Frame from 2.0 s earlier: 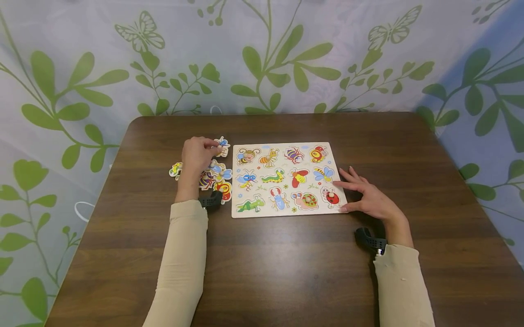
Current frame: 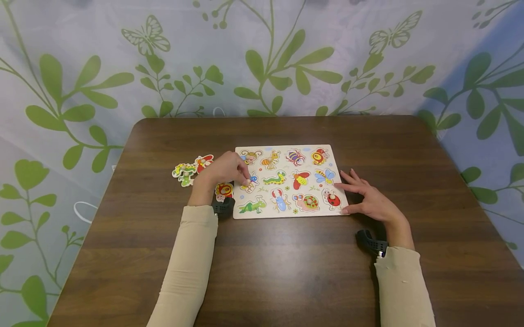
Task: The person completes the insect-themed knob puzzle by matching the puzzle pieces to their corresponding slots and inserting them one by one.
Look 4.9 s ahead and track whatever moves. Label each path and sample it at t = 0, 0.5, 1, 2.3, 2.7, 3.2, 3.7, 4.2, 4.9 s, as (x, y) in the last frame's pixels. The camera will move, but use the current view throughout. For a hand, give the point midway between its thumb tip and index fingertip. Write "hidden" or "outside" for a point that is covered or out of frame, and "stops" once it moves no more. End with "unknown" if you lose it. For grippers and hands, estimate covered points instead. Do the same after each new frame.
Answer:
red-winged firefly puzzle piece: (204, 163) (204, 163) (204, 163) (203, 165) (203, 163) (201, 153) (199, 144) (241, 147) (277, 160)
left hand: (252, 183) (250, 180) (210, 154) (205, 161) (207, 159) (201, 150) (200, 142) (242, 147) (281, 159)

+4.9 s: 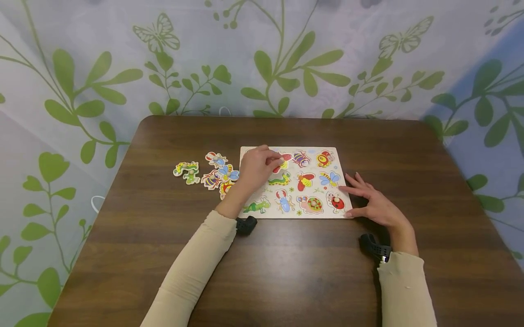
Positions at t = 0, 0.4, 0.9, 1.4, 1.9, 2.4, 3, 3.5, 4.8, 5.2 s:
red-winged firefly puzzle piece: (282, 162) (303, 178) (309, 180) stops
blue stag beetle puzzle piece: (216, 161) (216, 161) (216, 161) (216, 161) (216, 161) (216, 161) (216, 161) (219, 163) (250, 174) (266, 184)
left hand: (286, 160) (304, 175) (312, 179) (311, 180) (297, 171) (259, 152) (221, 150) (218, 158) (252, 168) (269, 179)

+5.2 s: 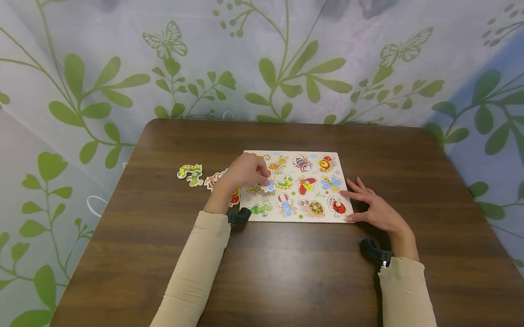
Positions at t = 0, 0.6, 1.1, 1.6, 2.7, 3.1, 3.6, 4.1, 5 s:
blue stag beetle puzzle piece: (268, 186) (281, 202) (287, 209) (288, 209) (286, 205) stops
blue and yellow butterfly puzzle piece: (231, 176) (231, 176) (231, 176) (231, 176) (231, 176) (232, 176) (231, 171) (232, 172) (254, 166)
left hand: (271, 182) (283, 197) (290, 206) (287, 206) (237, 176) (237, 178) (235, 172) (234, 171) (257, 167)

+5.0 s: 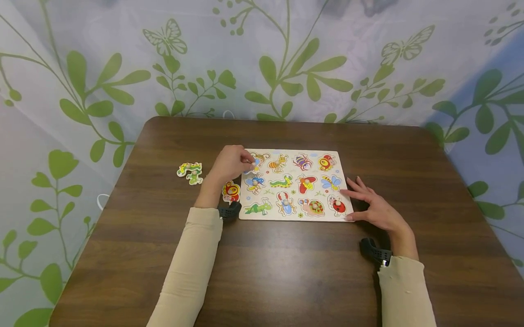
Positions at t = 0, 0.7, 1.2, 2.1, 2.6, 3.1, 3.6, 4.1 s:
blue and yellow butterfly puzzle piece: (254, 164) (283, 176) (313, 181) (336, 185) (337, 185) (336, 184) stops
left hand: (257, 165) (288, 175) (319, 179) (340, 183) (339, 183) (338, 182) (340, 181) (315, 177)

